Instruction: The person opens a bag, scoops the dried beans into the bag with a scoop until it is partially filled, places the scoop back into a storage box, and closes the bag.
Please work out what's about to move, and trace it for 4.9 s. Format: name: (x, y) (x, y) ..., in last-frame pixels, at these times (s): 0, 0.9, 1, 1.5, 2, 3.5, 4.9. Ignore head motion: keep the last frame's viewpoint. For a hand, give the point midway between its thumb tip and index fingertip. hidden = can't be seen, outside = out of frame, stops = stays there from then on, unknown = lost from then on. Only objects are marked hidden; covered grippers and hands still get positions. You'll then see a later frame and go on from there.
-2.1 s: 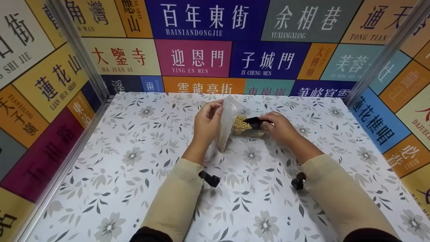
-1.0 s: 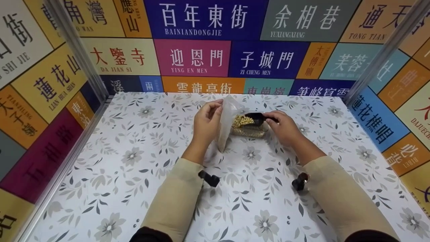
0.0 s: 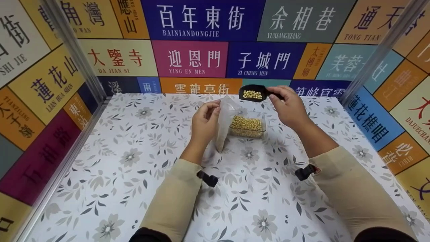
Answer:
black plastic scoop: (255, 93) (246, 96) (247, 97) (258, 101) (258, 122) (249, 123) (249, 122)
right hand: (272, 89) (260, 91) (262, 91) (273, 96) (270, 114) (260, 118) (262, 117)

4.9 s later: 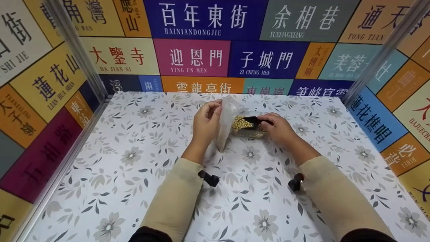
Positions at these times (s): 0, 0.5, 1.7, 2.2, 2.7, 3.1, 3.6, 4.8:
black plastic scoop: (251, 122) (255, 117) (246, 96) (248, 95) (260, 100) (261, 113) (258, 117) (248, 119)
right hand: (264, 117) (271, 114) (261, 91) (263, 89) (275, 94) (274, 107) (270, 110) (260, 115)

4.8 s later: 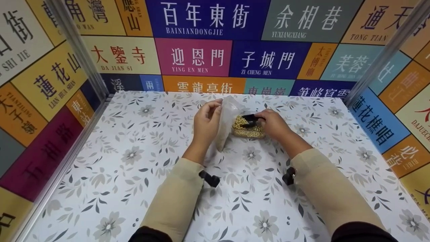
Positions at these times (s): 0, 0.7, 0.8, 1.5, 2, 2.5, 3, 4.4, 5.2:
black plastic scoop: (249, 120) (247, 119) (248, 119) (254, 116) (257, 108) (256, 95) (246, 99) (263, 112) (260, 126)
right hand: (261, 115) (260, 115) (261, 114) (268, 113) (271, 106) (273, 93) (263, 94) (279, 107) (272, 118)

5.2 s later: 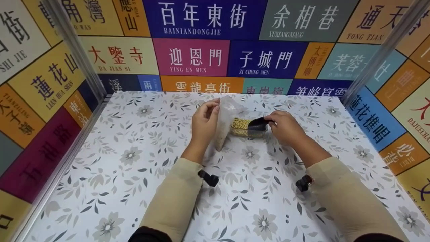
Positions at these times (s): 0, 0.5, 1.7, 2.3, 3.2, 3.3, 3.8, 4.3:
black plastic scoop: (258, 125) (254, 125) (246, 123) (247, 123) (255, 118) (255, 116) (258, 107) (252, 99)
right hand: (270, 117) (266, 119) (259, 118) (259, 119) (271, 115) (271, 114) (274, 104) (269, 95)

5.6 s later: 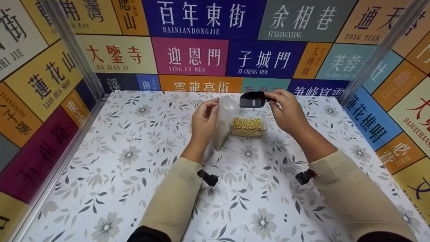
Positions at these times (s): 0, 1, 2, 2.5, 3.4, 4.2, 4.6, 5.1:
black plastic scoop: (254, 99) (258, 118) (252, 118) (244, 119) (247, 116) (256, 104) (254, 97) (246, 96)
right hand: (270, 95) (270, 110) (263, 112) (257, 114) (261, 112) (273, 102) (272, 94) (263, 92)

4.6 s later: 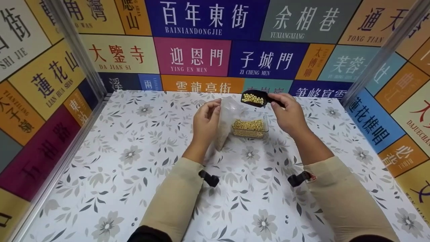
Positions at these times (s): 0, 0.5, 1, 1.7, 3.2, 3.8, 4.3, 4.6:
black plastic scoop: (256, 97) (248, 97) (248, 97) (258, 101) (259, 124) (252, 124) (246, 124) (246, 124)
right hand: (273, 95) (265, 93) (264, 92) (275, 97) (270, 117) (263, 118) (258, 120) (259, 119)

